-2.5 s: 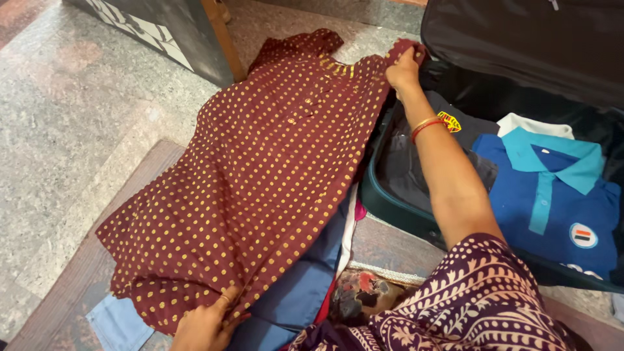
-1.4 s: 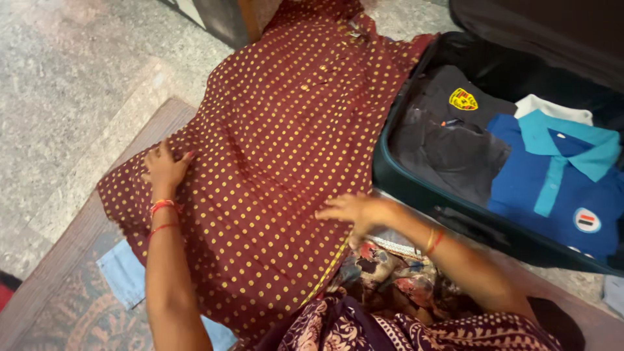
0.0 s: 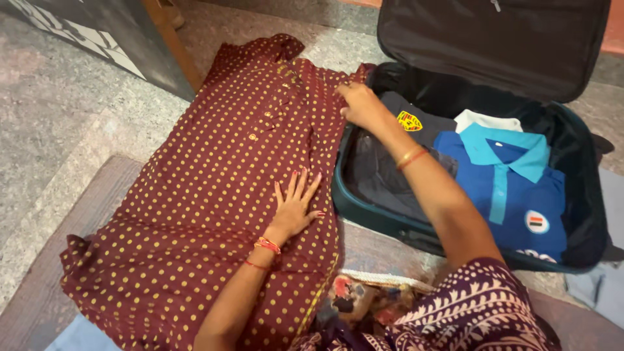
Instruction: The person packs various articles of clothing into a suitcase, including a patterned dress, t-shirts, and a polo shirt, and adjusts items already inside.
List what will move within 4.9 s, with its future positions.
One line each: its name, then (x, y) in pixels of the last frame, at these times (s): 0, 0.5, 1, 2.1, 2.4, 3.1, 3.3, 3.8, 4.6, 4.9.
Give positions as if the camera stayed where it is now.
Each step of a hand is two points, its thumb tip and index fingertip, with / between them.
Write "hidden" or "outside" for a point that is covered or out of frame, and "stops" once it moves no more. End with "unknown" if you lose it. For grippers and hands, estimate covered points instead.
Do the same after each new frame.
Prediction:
maroon dress with gold dots: (229, 195) (226, 181) (222, 180) (252, 214) stops
dark gray Adidas t-shirt: (390, 180) (390, 180) (390, 180) (390, 180) (390, 180) (390, 180) (414, 185) (419, 187) (451, 208) (457, 200)
left hand: (324, 214)/(319, 176) (328, 211)/(322, 174) (329, 204)/(321, 170) (317, 187)/(330, 164) (367, 140)/(374, 125) (385, 153)/(383, 125) (367, 146)/(365, 137) (372, 154)/(372, 146) (425, 164)/(442, 161) (393, 125)/(404, 115)
right hand: (343, 110)/(337, 94) (347, 112)/(329, 93) (349, 90)/(357, 79) (426, 217)/(423, 202) (430, 216)/(430, 200) (430, 217)/(431, 195) (450, 200)/(469, 176) (495, 193)/(513, 182) (451, 203)/(461, 194) (461, 213)/(469, 192)

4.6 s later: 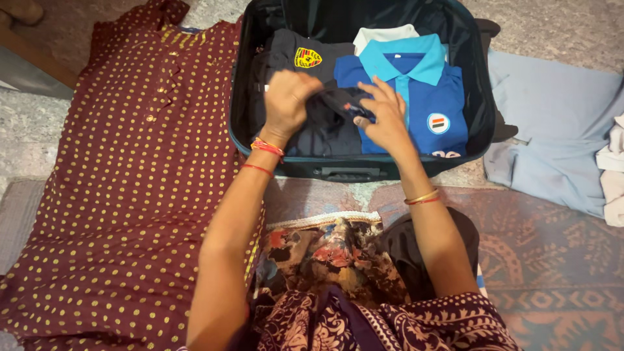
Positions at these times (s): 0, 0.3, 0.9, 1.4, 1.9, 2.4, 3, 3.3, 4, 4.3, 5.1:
dark gray Adidas t-shirt: (324, 122) (317, 111) (356, 107) (352, 116) (380, 104) (421, 106) (461, 142) (466, 62) (358, 45) (362, 32) (366, 35)
left hand: (306, 90)/(317, 82) (267, 60)/(271, 46) (292, 68)/(296, 62) (298, 63)/(285, 62) (333, 123)/(329, 85) (267, 99)/(281, 70) (287, 109)/(287, 81) (282, 50)/(262, 15) (312, 101)/(294, 105) (308, 80)/(309, 82) (299, 59)/(304, 64)
right hand: (355, 123)/(360, 112) (356, 127)/(359, 107) (418, 83)/(427, 75) (399, 114)/(407, 90) (461, 75)/(463, 71) (561, 82)/(577, 45) (566, 89)/(601, 32) (519, 7)/outside (408, 98)/(412, 86) (398, 88)/(394, 63) (411, 90)/(413, 72)

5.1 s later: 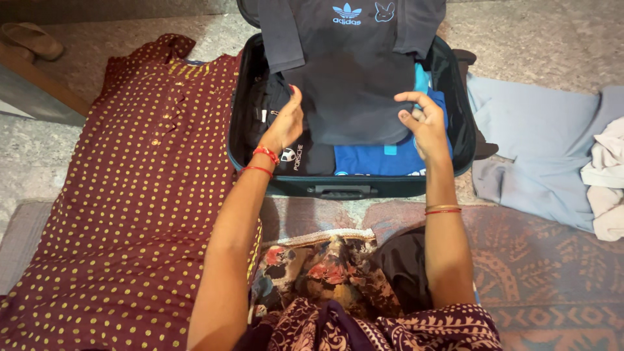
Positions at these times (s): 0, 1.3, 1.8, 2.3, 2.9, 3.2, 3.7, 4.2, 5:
dark gray Adidas t-shirt: (353, 68) (357, 71) (356, 70) (359, 68) (357, 88) (362, 81) (360, 82) stops
left hand: (294, 89)/(300, 92) (333, 145)/(343, 103) (327, 131)/(333, 97) (272, 116)/(268, 95) (292, 135)/(289, 129) (301, 98)/(285, 76) (288, 87)/(276, 70) (244, 56)/(215, 29) (312, 153)/(308, 125)
right hand: (399, 116)/(399, 99) (380, 150)/(376, 120) (399, 133)/(393, 114) (477, 125)/(467, 107) (460, 121)/(454, 111) (400, 131)/(399, 120) stops

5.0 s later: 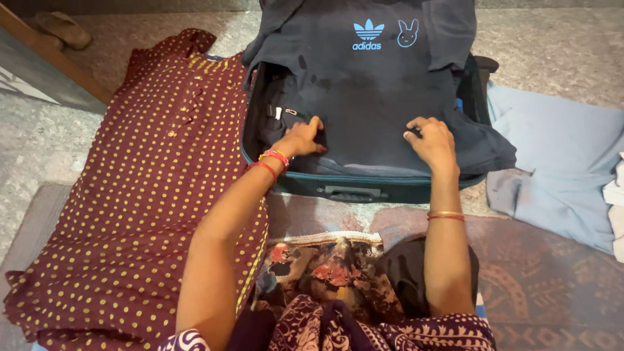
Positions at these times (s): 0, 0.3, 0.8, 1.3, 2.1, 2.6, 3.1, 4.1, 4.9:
dark gray Adidas t-shirt: (371, 86) (373, 87) (373, 82) (372, 86) (367, 84) (362, 87) (362, 79) (362, 101) (360, 104)
left hand: (320, 153)/(317, 124) (324, 123)/(318, 116) (306, 137)/(302, 126) (297, 138)/(304, 128) (284, 131)/(287, 119) (283, 135)/(286, 123) (275, 136)/(267, 103) (361, 150)/(354, 104) (356, 162)/(354, 140)
right hand: (406, 137)/(411, 127) (425, 135)/(438, 119) (450, 140)/(466, 116) (461, 144)/(478, 121) (453, 149)/(474, 143) (454, 151)/(470, 142) (485, 110)/(493, 114) (393, 143)/(398, 110) (425, 119)/(427, 92)

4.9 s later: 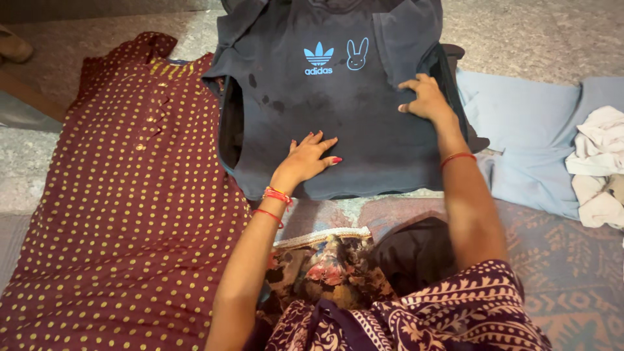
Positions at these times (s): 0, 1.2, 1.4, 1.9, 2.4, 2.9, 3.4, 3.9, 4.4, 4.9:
dark gray Adidas t-shirt: (336, 102) (337, 100) (336, 99) (338, 103) (342, 104) (343, 105) (340, 105) (341, 104) (311, 116) (302, 165)
left hand: (338, 162)/(334, 138) (336, 156)/(328, 134) (335, 157)/(327, 135) (330, 145)/(326, 139) (322, 201)/(333, 165) (308, 192)/(324, 164) (264, 182)/(229, 157) (253, 185)/(251, 183) (131, 184)/(126, 183) (128, 214)/(134, 205)
right hand: (400, 112)/(400, 86) (397, 145)/(403, 119) (400, 144)/(409, 117) (414, 146)/(432, 120) (399, 163)/(402, 135) (335, 197)/(331, 155) (315, 197)/(300, 152) (291, 206)/(271, 167) (357, 181)/(339, 167) (339, 251)/(312, 247)

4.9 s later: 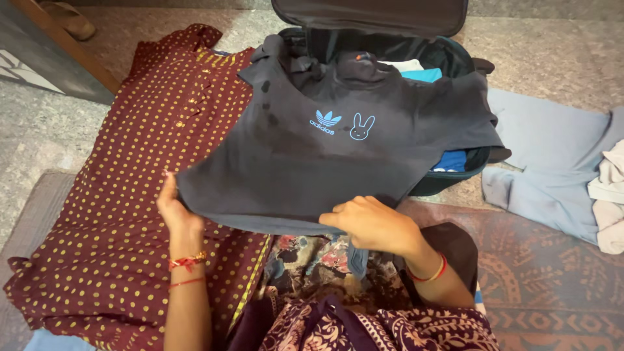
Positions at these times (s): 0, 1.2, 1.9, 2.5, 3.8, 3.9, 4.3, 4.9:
dark gray Adidas t-shirt: (327, 151) (336, 157) (338, 155) (335, 149) (168, 166) (168, 141) (218, 123) (224, 117)
left hand: (165, 179)/(170, 172) (276, 75)/(269, 46) (301, 76)/(293, 49) (254, 25)/(257, 30) (43, 81)/(26, 68) (62, 44)/(47, 29) (163, 93)/(164, 80) (199, 181)/(190, 184)
right hand: (354, 230)/(328, 223) (410, 112)/(416, 87) (420, 105)/(417, 91) (421, 89)/(424, 77) (290, 113)/(283, 95) (282, 52)/(279, 36) (281, 82)/(281, 58) (250, 205)/(234, 174)

